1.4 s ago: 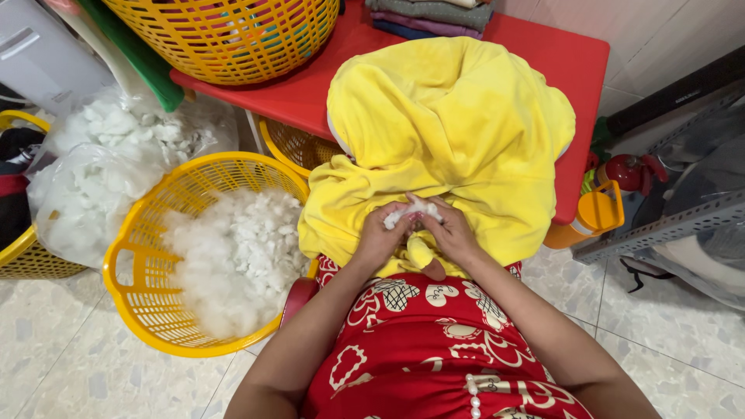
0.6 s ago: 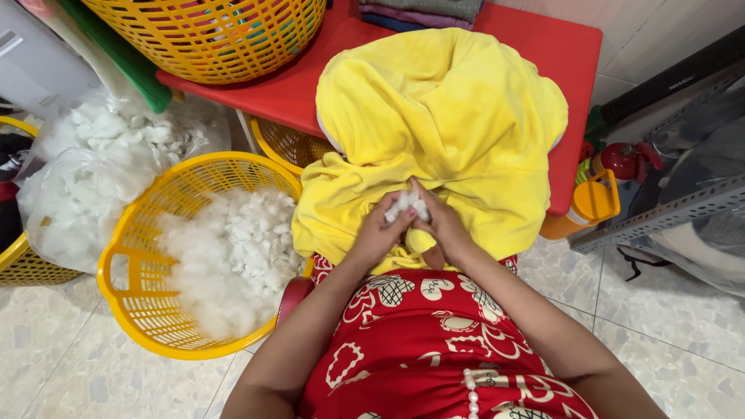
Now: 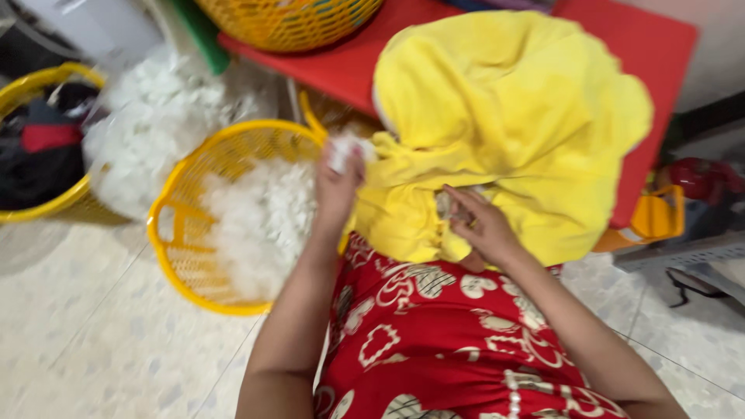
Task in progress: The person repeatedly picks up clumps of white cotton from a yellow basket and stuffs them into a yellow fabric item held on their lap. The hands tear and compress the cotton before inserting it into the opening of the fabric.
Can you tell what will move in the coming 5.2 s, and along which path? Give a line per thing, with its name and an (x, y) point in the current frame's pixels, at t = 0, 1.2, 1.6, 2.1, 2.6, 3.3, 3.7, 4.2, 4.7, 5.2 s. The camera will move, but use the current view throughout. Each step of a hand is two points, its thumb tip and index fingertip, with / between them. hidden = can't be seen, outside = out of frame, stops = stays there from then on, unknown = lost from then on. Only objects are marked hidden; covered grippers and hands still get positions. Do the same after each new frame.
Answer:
white cotton clump: hidden hidden (456, 202) (452, 193) (449, 199) (407, 171) (455, 197) (441, 191) (450, 196) (437, 195)
left hand: (354, 154)/(350, 145) (308, 242)/(311, 239) (370, 184)/(371, 185) (441, 202)/(438, 190) (440, 202)/(439, 198) (409, 177)/(408, 166) (456, 209)/(458, 189) (433, 194)/(436, 188) (450, 207)/(455, 184) (433, 199)/(438, 183)
right hand: (449, 225)/(443, 186) (480, 203)/(466, 189) (454, 216)/(453, 199) (458, 217)/(458, 202) (464, 208)/(459, 202) (514, 183)/(507, 178) (462, 209)/(461, 200) (473, 204)/(469, 202) (462, 210)/(459, 200) (474, 205)/(477, 186)

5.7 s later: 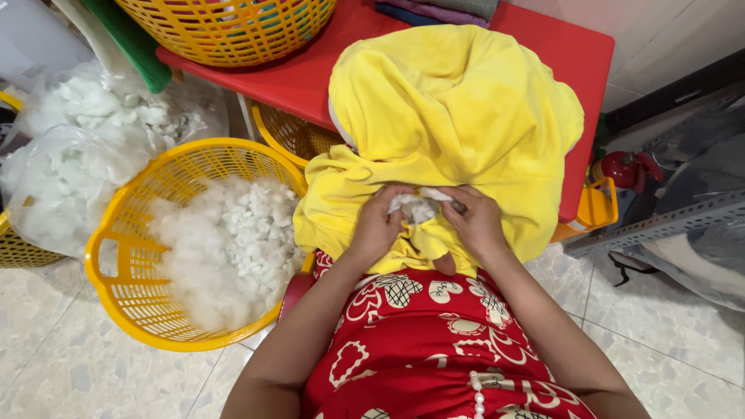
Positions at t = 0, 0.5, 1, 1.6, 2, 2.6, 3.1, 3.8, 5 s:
yellow plush fabric cover: (443, 144) (452, 151) (452, 151) (452, 151) (452, 151) (454, 149) (461, 151) (458, 149) (459, 144)
white cotton clump: (413, 200) (413, 202) (405, 206) (415, 207) (337, 184) hidden hidden hidden hidden
left hand: (399, 212)/(412, 191) (421, 208)/(420, 198) (416, 206)/(415, 207) (421, 209)/(427, 200) (355, 181)/(352, 176) (273, 176)/(270, 166) (434, 248)/(422, 231) (418, 215)/(419, 204) (415, 211)/(418, 204)
right hand: (442, 208)/(438, 191) (423, 215)/(428, 195) (423, 214)/(427, 212) (433, 213)/(434, 205) (432, 216)/(426, 202) (434, 240)/(442, 241) (434, 233)/(433, 203) (431, 226)/(432, 200) (422, 226)/(422, 194)

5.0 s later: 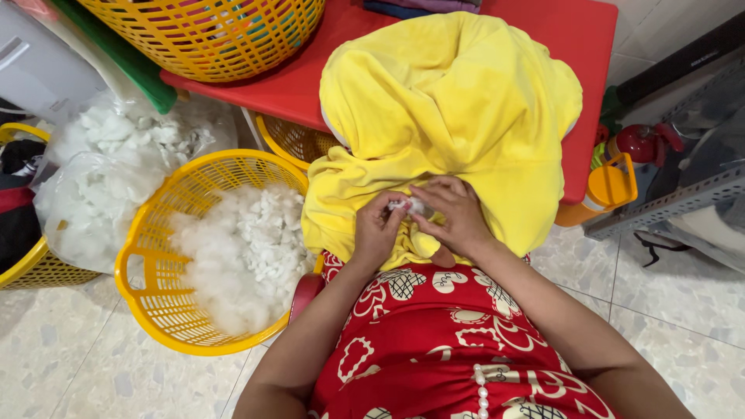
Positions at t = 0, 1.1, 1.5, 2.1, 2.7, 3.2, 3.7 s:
white cotton clump: (409, 206) (400, 205) (392, 208) (415, 206) (369, 196) (412, 205) (412, 204)
left hand: (406, 207)/(408, 200) (407, 208)/(413, 194) (405, 213)/(407, 196) (411, 211)/(408, 206) (372, 191)/(370, 189) (414, 209)/(409, 194) (413, 210)/(408, 195)
right hand: (413, 221)/(411, 190) (416, 217)/(421, 191) (428, 209)/(428, 191) (421, 210)/(424, 193) (441, 199)/(437, 187) (426, 210)/(422, 194) (419, 217)/(420, 192)

